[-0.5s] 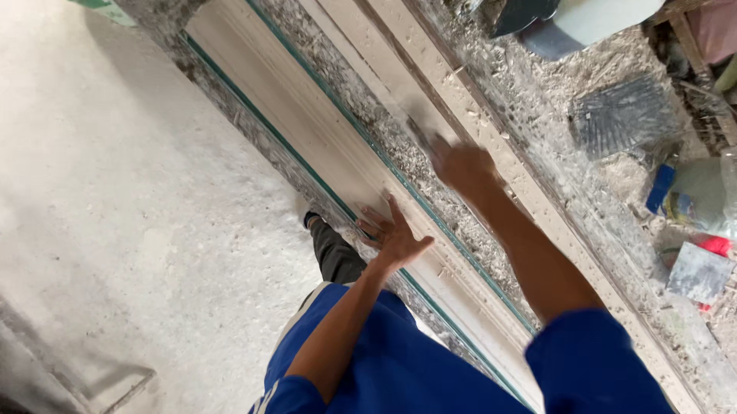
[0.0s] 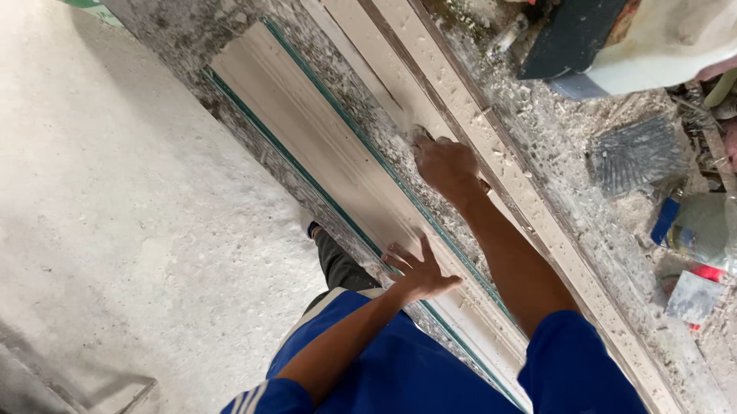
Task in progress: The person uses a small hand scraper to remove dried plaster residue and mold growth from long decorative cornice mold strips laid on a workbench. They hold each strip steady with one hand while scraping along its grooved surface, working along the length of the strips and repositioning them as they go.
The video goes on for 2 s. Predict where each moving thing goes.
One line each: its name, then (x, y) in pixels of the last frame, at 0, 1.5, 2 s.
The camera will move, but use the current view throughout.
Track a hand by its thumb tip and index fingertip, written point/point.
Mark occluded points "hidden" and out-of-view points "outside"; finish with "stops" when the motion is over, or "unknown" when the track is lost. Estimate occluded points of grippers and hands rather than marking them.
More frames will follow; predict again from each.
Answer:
small metal hand scraper: (425, 140) (406, 131) (365, 73)
left hand: (462, 276)/(418, 233) (307, 95)/(246, 39) (307, 105)/(256, 47)
right hand: (423, 156)/(426, 139) (410, 148)/(411, 127) (368, 88)/(370, 73)

